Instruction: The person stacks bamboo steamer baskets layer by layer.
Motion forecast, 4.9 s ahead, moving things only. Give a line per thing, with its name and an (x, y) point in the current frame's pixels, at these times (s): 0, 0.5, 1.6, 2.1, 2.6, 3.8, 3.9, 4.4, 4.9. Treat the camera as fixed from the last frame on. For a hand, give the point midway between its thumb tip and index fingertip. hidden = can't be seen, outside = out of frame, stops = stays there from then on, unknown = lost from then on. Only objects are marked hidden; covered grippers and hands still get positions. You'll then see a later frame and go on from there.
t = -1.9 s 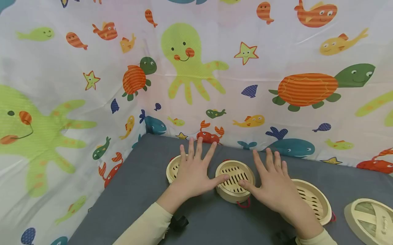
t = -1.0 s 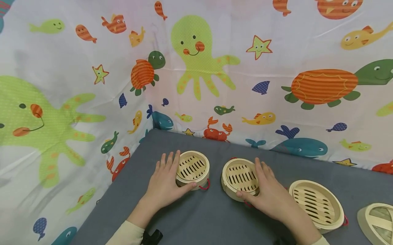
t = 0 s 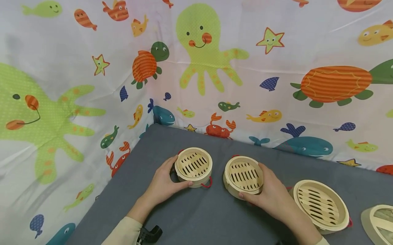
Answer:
bamboo steamer basket with red handles: (244, 176) (242, 173) (220, 159) (209, 157) (198, 157) (193, 158) stops
right hand: (249, 175) (248, 173) (226, 159) (215, 157) (204, 156) (199, 157) (199, 157) (207, 157) (224, 163)

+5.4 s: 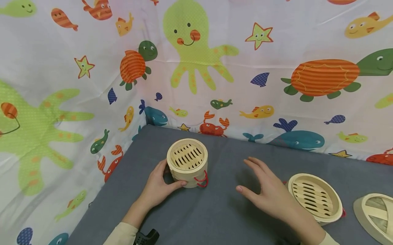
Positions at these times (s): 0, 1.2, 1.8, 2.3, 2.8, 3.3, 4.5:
bamboo steamer basket with red handles: (313, 198) (313, 198) (312, 198) (312, 198) (310, 195) (306, 194) (276, 178)
right hand: (240, 172) (297, 185) (315, 190) (317, 191) (314, 190) (311, 187) (282, 171)

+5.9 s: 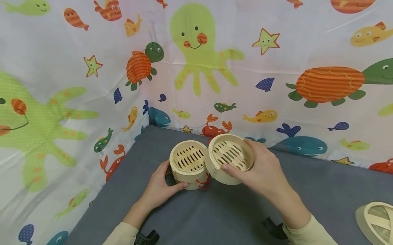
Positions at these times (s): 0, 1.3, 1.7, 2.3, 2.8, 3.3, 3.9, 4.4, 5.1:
bamboo steamer basket with red handles: (230, 158) (195, 151) (190, 150) stops
right hand: (234, 152) (197, 147) (194, 145) (190, 145) (191, 145) (194, 143) (218, 151) (240, 159) (283, 169)

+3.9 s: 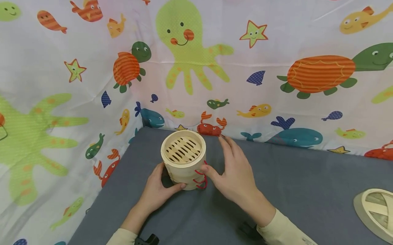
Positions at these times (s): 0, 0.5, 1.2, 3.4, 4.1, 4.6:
woven bamboo steamer lid: (376, 213) (376, 213) (376, 213) hidden hidden (371, 203)
right hand: (212, 149) (234, 156) (279, 163) unknown

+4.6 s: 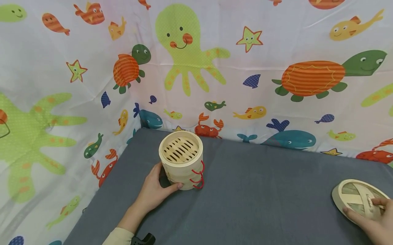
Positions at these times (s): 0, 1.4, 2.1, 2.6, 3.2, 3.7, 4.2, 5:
woven bamboo steamer lid: (360, 202) (271, 166) (238, 151) (218, 145) (198, 144) (182, 142) (176, 142) (176, 143)
right hand: (360, 205) (271, 172) (242, 159) (223, 154) (203, 151) (189, 149) (183, 150) (180, 149)

